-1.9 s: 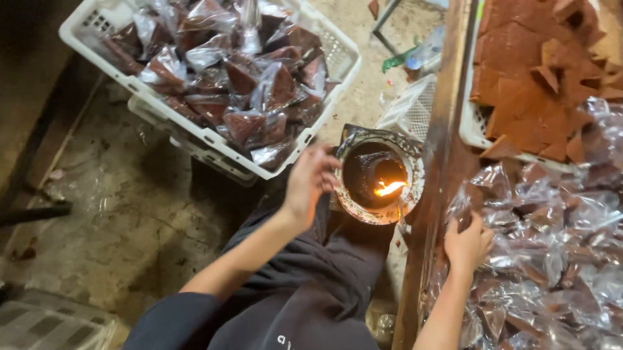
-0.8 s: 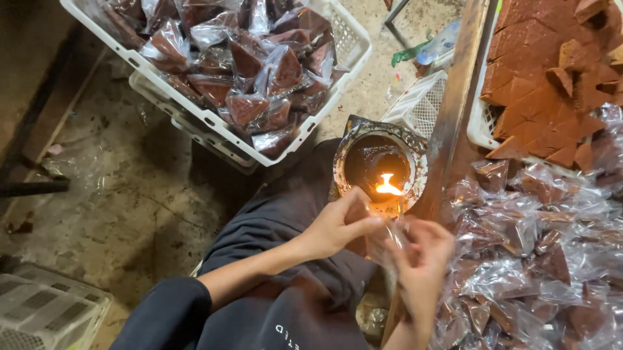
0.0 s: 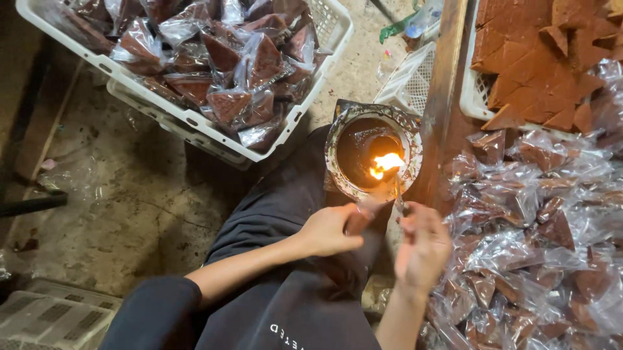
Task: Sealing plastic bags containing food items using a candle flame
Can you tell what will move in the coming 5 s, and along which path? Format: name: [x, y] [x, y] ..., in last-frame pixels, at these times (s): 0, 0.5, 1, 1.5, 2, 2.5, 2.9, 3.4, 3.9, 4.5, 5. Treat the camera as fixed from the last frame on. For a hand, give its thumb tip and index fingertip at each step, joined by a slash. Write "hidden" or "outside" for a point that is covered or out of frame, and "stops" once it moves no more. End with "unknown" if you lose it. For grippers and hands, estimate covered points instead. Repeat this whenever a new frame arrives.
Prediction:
bagged brown triangular cake: [364, 214] [364, 208] [308, 96] hidden hidden hidden hidden hidden hidden hidden hidden
bagged brown triangular cake: hidden hidden hidden hidden [592, 275] [391, 245] [382, 223] [357, 207] [352, 199] [244, 57] [213, 22]
left hand: [356, 242]/[349, 228] [371, 234]/[357, 221] [327, 123]/[297, 81] [313, 145]/[303, 127] [332, 187]/[327, 168] [386, 245]/[388, 217] [376, 228]/[376, 203] [355, 190]/[349, 185] [337, 186]/[338, 195] [248, 97]/[269, 88] [337, 185]/[337, 170]
right hand: [411, 213]/[406, 210] [370, 197]/[379, 194] [462, 184]/[467, 188] [481, 203]/[498, 201] [574, 224]/[579, 236] [430, 232]/[432, 232] [437, 225]/[435, 221] [374, 225]/[368, 235] [368, 179]/[364, 192] [483, 198]/[512, 203] [530, 243]/[525, 241]

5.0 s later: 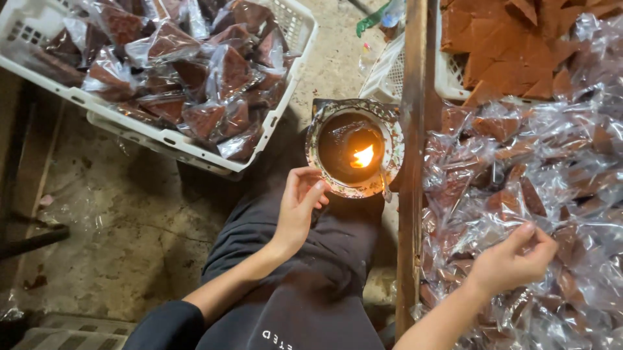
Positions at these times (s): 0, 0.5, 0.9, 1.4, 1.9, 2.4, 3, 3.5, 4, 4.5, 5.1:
bagged brown triangular cake: [501, 219] [367, 210] [374, 222] [370, 221] [353, 210] [340, 214] [343, 197] [344, 208] [306, 149] [268, 91] [268, 91]
bagged brown triangular cake: hidden hidden hidden hidden hidden hidden hidden hidden [465, 193] [380, 230] [350, 200]
left hand: [323, 188]/[322, 173] [364, 212]/[359, 195] [338, 197]/[356, 207] [360, 214]/[358, 196] [338, 188]/[331, 188] [337, 203]/[324, 179] [356, 215]/[348, 217] [332, 217]/[357, 192] [309, 160]/[304, 145] [382, 239]/[378, 206] [359, 194]/[346, 177]
right hand: [525, 225]/[520, 225] [394, 218]/[413, 201] [400, 229]/[394, 229] [405, 224]/[405, 201] [394, 208]/[412, 190] [372, 229]/[376, 235] [416, 223]/[420, 220] [356, 212]/[363, 217] [442, 193]/[465, 196] [403, 211]/[407, 203] [368, 219]/[360, 225]

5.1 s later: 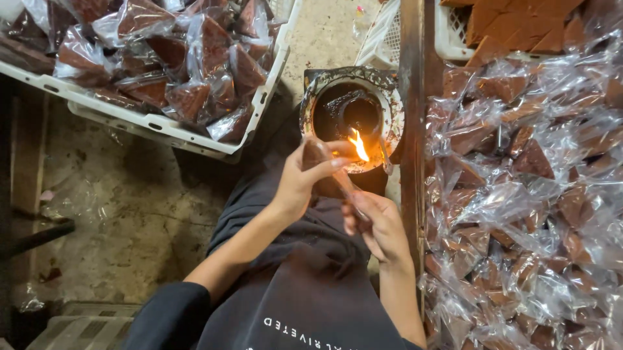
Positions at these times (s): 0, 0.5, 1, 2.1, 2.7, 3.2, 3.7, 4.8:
bagged brown triangular cake: [336, 175] [359, 176] [354, 195] [243, 21] stops
bagged brown triangular cake: hidden hidden hidden [377, 202] [334, 181] [355, 195] [342, 175] [258, 66]
left hand: [345, 168]/[331, 151] [362, 211]/[352, 190] [357, 216]/[350, 197] [370, 195]/[369, 175] [341, 164]/[325, 165] [356, 211]/[347, 188] [354, 194]/[344, 195] [348, 168]/[354, 158]
right hand: [362, 193]/[354, 200] [419, 188]/[426, 182] [355, 175]/[358, 177] [421, 199]/[402, 193] [356, 191]/[351, 203] [374, 190]/[387, 182] [375, 183]/[383, 178] [478, 170]/[475, 170]

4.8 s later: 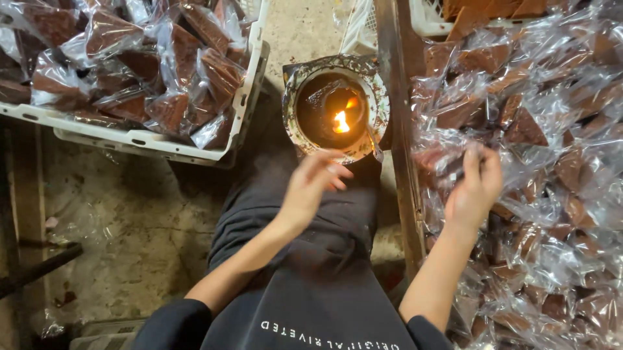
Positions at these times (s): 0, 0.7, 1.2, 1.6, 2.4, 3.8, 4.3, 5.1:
bagged brown triangular cake: [443, 160] [358, 226] [363, 245] [336, 183] [339, 197] [197, 96] stops
bagged brown triangular cake: hidden hidden hidden hidden hidden [445, 127] [347, 179] [320, 189]
left hand: [333, 166]/[339, 154] [337, 186]/[361, 219] [343, 208]/[367, 203] [326, 170]/[314, 169] [347, 211]/[346, 183] [239, 136]/[227, 126] [342, 181]/[338, 165] [327, 203]/[304, 175]
right hand: [465, 151]/[462, 151] [394, 217]/[381, 221] [424, 215]/[411, 220] [387, 179]/[411, 157] [351, 195]/[358, 186] [432, 136]/[437, 118] [366, 180]/[408, 149] [342, 201]/[355, 192]

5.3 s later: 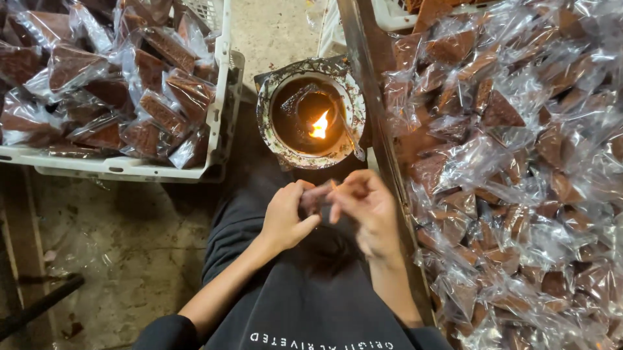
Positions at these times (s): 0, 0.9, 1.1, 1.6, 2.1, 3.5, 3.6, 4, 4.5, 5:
bagged brown triangular cake: [316, 197] [319, 193] [316, 190] [190, 93] stops
bagged brown triangular cake: hidden hidden hidden [431, 167] [342, 184] [243, 131] [200, 104] [208, 151] stops
bagged brown triangular cake: hidden hidden hidden hidden hidden [402, 101] [413, 108] [375, 189] [338, 185] [311, 187]
left hand: [320, 219]/[315, 192] [333, 207]/[320, 195] [315, 192]/[326, 170] [279, 156]/[274, 145] [321, 173]/[321, 153] [226, 135]/[247, 129] [196, 136]/[229, 125] [311, 171]/[299, 148] [337, 190]/[333, 173] [313, 170]/[305, 178]
right hand: [330, 197]/[344, 176] [322, 178]/[325, 185] [325, 187]/[338, 191] [412, 166]/[425, 158] [383, 180]/[409, 169] [371, 129]/[389, 123] [400, 118]/[424, 105] [408, 174]/[399, 178] [373, 167]/[365, 180] [329, 192]/[341, 179]

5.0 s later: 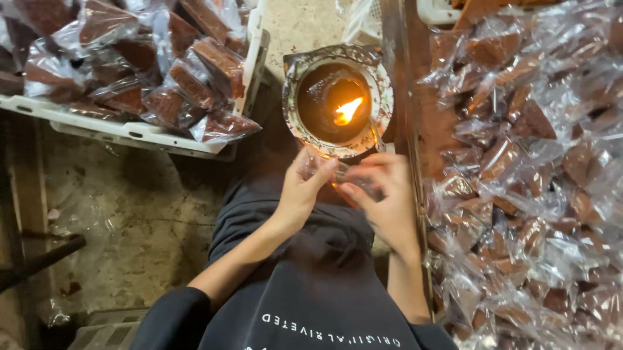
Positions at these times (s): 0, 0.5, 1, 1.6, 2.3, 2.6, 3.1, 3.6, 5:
bagged brown triangular cake: [226, 127] [226, 127] [226, 127] [226, 127] [232, 131] [244, 72] hidden hidden hidden
bagged brown triangular cake: [329, 175] [348, 193] [339, 164] [113, 60] [100, 32] [100, 32] [100, 32] hidden hidden
left hand: [333, 159]/[324, 166] [357, 212]/[348, 186] [347, 191]/[343, 189] [187, 89]/[71, 64] [245, 134]/[236, 122] [231, 133]/[223, 128] [210, 70]/[189, 53] unknown
right hand: [347, 183]/[360, 171] [369, 179]/[378, 169] [353, 165]/[361, 157] [291, 173]/[289, 173] [282, 186]/[285, 187] [292, 176]/[292, 181] [293, 171]/[292, 177] [296, 167]/[298, 178] [301, 163]/[302, 177]

